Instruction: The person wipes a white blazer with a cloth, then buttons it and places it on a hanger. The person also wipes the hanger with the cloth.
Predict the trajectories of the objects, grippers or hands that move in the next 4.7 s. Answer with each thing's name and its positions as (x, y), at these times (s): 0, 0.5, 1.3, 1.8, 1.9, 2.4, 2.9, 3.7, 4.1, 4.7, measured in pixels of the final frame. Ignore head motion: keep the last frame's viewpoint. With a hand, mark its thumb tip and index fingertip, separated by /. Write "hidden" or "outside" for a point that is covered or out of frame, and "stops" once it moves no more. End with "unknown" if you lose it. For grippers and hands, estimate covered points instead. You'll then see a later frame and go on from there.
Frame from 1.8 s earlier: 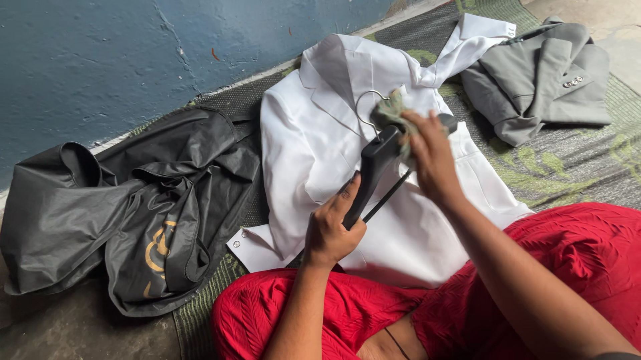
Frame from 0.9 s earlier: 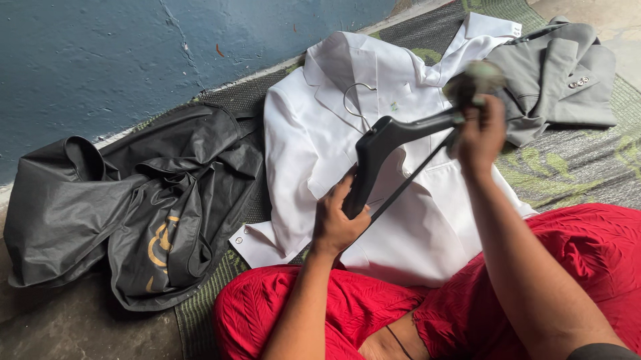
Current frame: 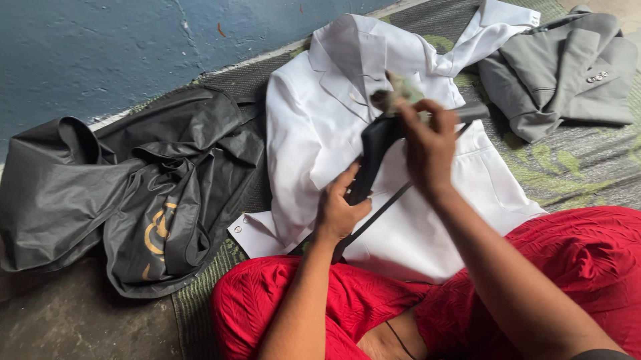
black plastic coat hanger: (381, 135) (385, 144) (416, 123) (399, 150) (390, 157) (374, 154) (379, 149) (376, 154) (368, 143) (295, 133)
green patterned cloth: (397, 98) (384, 103) (422, 194) (415, 208) (408, 213) (393, 215) (392, 214) (390, 217) (383, 223) (416, 177)
left hand: (368, 200)/(362, 157) (377, 198)/(374, 157) (409, 204)/(389, 162) (338, 161)/(336, 143) (341, 157)/(338, 142) (329, 139)/(325, 169) (349, 150)/(349, 142) (337, 154)/(345, 145) (365, 164)/(357, 158) (282, 156)/(301, 155)
right hand: (406, 123)/(401, 108) (393, 131)/(389, 110) (412, 160)/(406, 156) (390, 188)/(379, 176) (383, 193)/(374, 179) (366, 193)/(364, 183) (369, 189)/(365, 178) (366, 193)/(358, 175) (355, 211)/(361, 193) (413, 164)/(415, 150)

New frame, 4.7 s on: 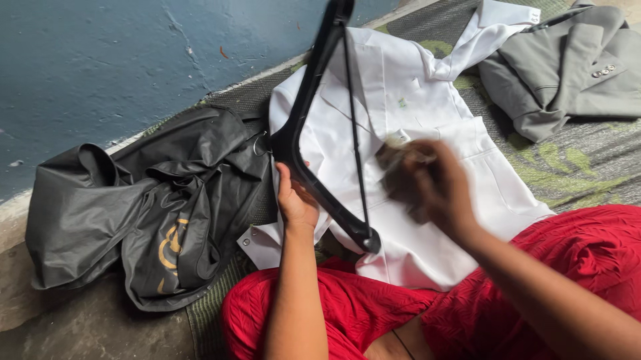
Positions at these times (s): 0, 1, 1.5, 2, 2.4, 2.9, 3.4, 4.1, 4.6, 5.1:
black plastic coat hanger: (287, 142) (270, 172) (269, 166) (264, 156) (282, 152) (320, 102) (428, 5) (398, 19) (310, 52) (297, 90)
green patterned cloth: (405, 178) (383, 200) (361, 213) (542, 101) (511, 129) stops
white blazer: (386, 155) (386, 155) (386, 155) (386, 155) (386, 155) (386, 155) (386, 155) (371, 133) (355, 110) (353, 115)
left hand: (277, 165)/(296, 163) (263, 172)/(286, 176) (265, 172)/(285, 177) (249, 174)/(280, 168) (284, 160)/(290, 163) (341, 169)/(334, 162) (327, 120)/(322, 123) (307, 88)/(289, 80) (299, 100)/(285, 87) (300, 103)/(282, 94)
right hand: (401, 166)/(402, 152) (371, 174)/(361, 180) (361, 190)/(350, 216) (540, 88)/(544, 89) (433, 159)/(446, 125) (389, 161)/(387, 121) (465, 68)/(468, 34) (438, 68)/(436, 37) (375, 69)/(349, 51) (341, 64)/(325, 78)

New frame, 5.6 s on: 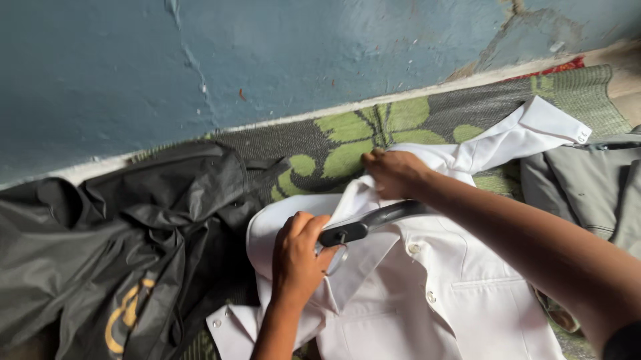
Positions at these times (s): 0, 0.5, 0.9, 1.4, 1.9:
black plastic coat hanger: (346, 233) (357, 211) (343, 193) (353, 195) (344, 190)
white blazer: (396, 270) (404, 273) (405, 272) (389, 272) (393, 285)
left hand: (341, 242)/(328, 214) (354, 221)/(337, 205) (345, 205)/(325, 195) (352, 209)/(330, 191) (348, 206)/(326, 176)
right hand: (378, 186)/(371, 162) (471, 165)/(471, 153) (470, 160)/(476, 156) (396, 202)/(401, 196) (461, 285)/(469, 283)

